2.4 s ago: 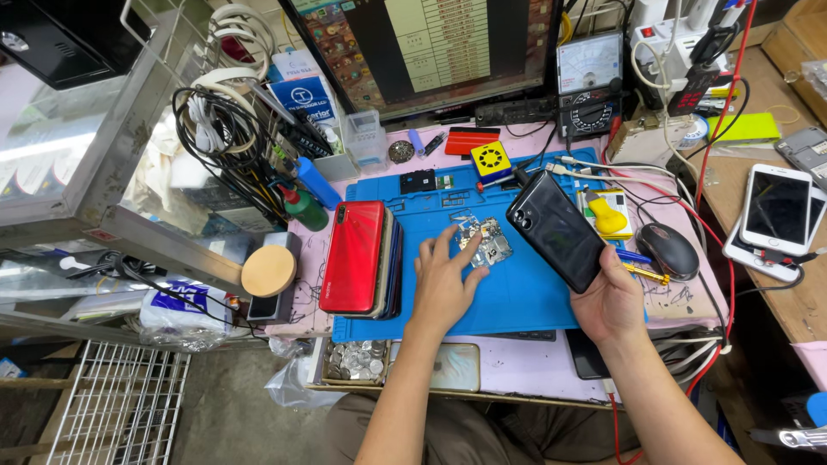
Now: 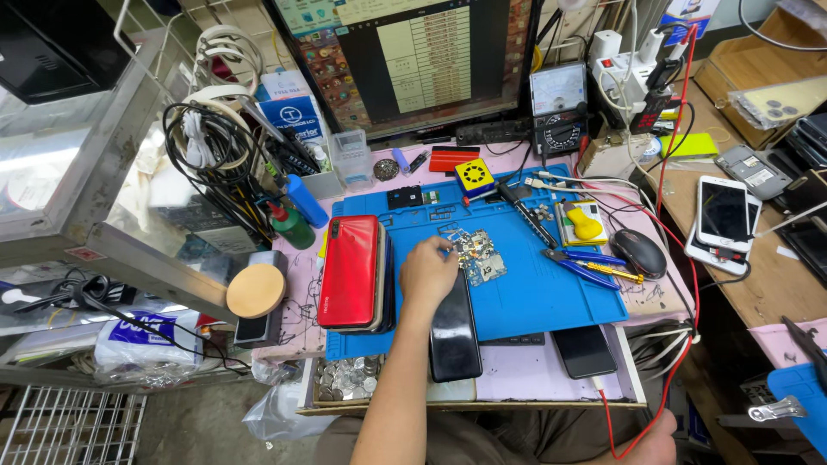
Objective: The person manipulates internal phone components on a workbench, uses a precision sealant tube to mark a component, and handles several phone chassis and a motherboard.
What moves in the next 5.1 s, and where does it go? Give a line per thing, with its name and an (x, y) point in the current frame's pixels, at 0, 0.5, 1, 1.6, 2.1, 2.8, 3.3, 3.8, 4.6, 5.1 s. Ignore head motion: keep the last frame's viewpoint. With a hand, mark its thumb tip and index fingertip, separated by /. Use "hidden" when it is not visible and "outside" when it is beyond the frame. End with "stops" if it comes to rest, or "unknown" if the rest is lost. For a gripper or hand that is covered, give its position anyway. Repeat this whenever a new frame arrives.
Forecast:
black smartphone: (454, 329) (454, 329) (454, 329) (454, 329) (454, 329) (454, 329) (454, 329) (454, 329) (472, 330) (502, 324)
small clear plastic packet: hidden hidden outside outside (709, 66) hidden hidden hidden hidden hidden
left hand: (454, 254)/(447, 248) (455, 258)/(449, 250) (479, 274)/(462, 258) (466, 267)/(454, 252) (462, 267)/(452, 256) (448, 260)/(444, 249) (445, 260)/(444, 250) (444, 262)/(443, 254) (435, 255)/(432, 248) (479, 304)/(482, 300)

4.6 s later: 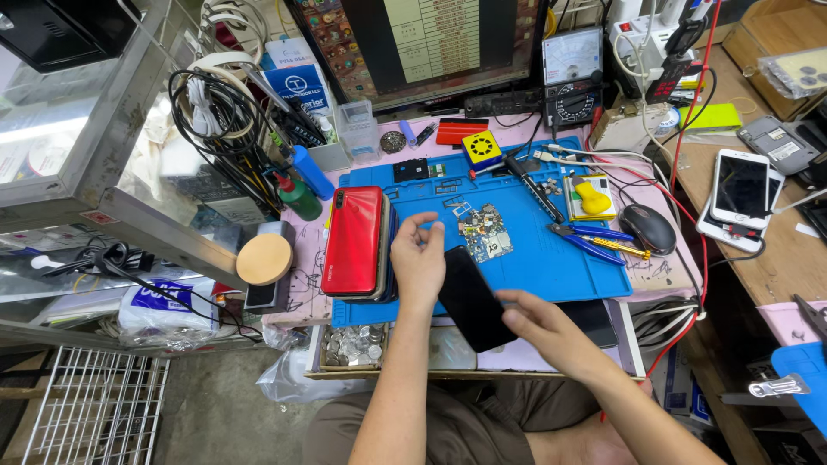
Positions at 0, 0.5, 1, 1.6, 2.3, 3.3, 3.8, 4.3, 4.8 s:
black smartphone: (476, 300) (503, 294) (509, 298) (515, 304) (521, 303) (555, 238) (565, 238) stops
phone motherboard: (485, 234) (485, 234) (485, 234) (485, 234) (485, 234) (483, 228) (489, 234) (494, 206) (499, 207)
left hand: (440, 225)/(437, 219) (483, 273)/(485, 270) (497, 293)/(493, 292) (494, 322)/(486, 316) (473, 320)/(479, 304) (495, 247)/(467, 209) (502, 254)/(484, 217) (506, 225)/(489, 189) (499, 226)/(504, 183)
right hand: (506, 315)/(495, 304) (533, 290)/(520, 289) (534, 275)/(520, 272) (529, 309)/(522, 296) (536, 307)/(547, 293) (578, 209)/(536, 202) (596, 210)/(544, 197) stops

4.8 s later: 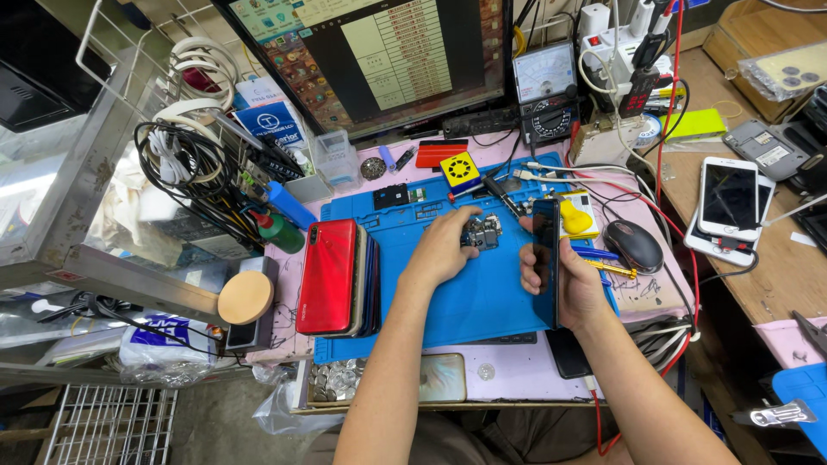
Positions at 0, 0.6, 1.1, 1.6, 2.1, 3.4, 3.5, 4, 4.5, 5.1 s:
black smartphone: (547, 262) (548, 260) (550, 258) (538, 256) (529, 248) (528, 246) (527, 246) (531, 253) (535, 260) (553, 269)
left hand: (478, 255)/(480, 211) (482, 253)/(464, 225) (451, 314)/(439, 281) (295, 307)/(265, 284) (329, 302)/(278, 276) (354, 299)/(297, 267) (358, 297)/(300, 266) (350, 311)/(298, 275) (359, 298)/(311, 269) (359, 302)/(314, 274)
right hand: (569, 236)/(525, 222) (569, 234)/(525, 219) (574, 234)/(532, 216) (555, 236)/(522, 221) (536, 225)/(514, 218) (531, 223)/(512, 222) (531, 224)/(510, 221) (537, 229)/(513, 224) (547, 239)/(520, 228) (566, 254)/(524, 236)

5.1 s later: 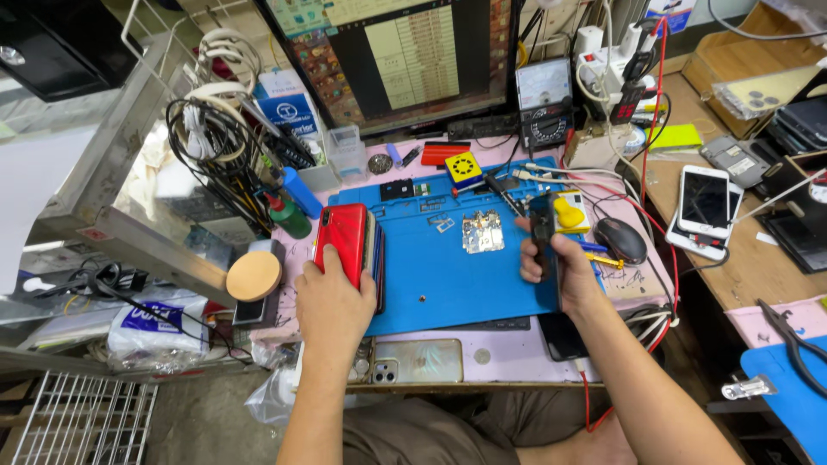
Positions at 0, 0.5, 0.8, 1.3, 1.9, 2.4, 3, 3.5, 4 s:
black smartphone: (545, 252) (489, 297) (447, 350) outside outside outside outside (424, 435) (423, 412)
shallow wooden drawer: (470, 360) (470, 360) (470, 360) (464, 356) (463, 357) (463, 357) (463, 357) (463, 357) (450, 341)
silver coin: (482, 355) (482, 355) (482, 355) (482, 355) (482, 355) (459, 351) (429, 347) hidden hidden
left hand: (367, 273)/(325, 245) (455, 328)/(441, 284) (428, 330)/(424, 306) (380, 427)/(411, 408) (428, 406)/(454, 426) (456, 434)/(474, 450) (433, 419)/(453, 426) (413, 378)/(443, 396) (415, 354)/(430, 366)
right hand: (558, 236)/(520, 223) (496, 296)/(496, 252) (479, 362)/(473, 330) (571, 379)/(584, 351) (542, 370)/(529, 354) (453, 354)/(455, 342) (445, 341)/(438, 334) (593, 407)/(602, 386) (604, 348)/(608, 345)

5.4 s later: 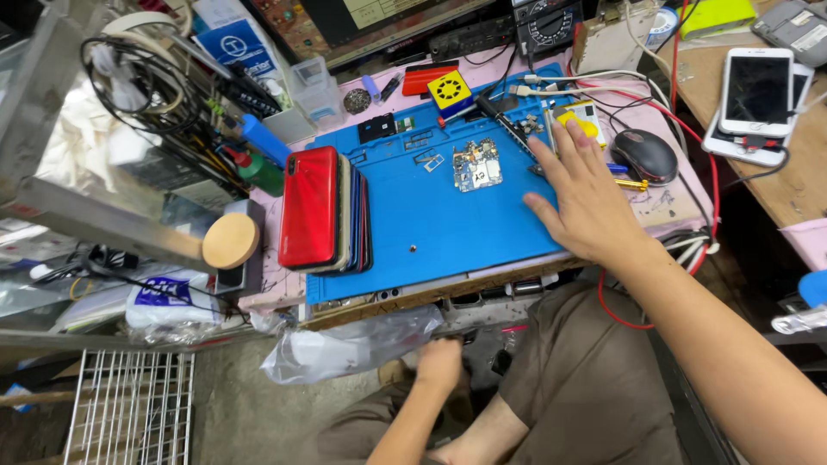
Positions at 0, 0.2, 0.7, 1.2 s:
left hand: (454, 355)/(456, 348) (461, 321)/(463, 319) (460, 283)/(461, 274) (472, 283)/(472, 267)
right hand: (528, 197)/(534, 137) (529, 184)/(532, 125) (524, 175)/(529, 119) (512, 202)/(515, 149)

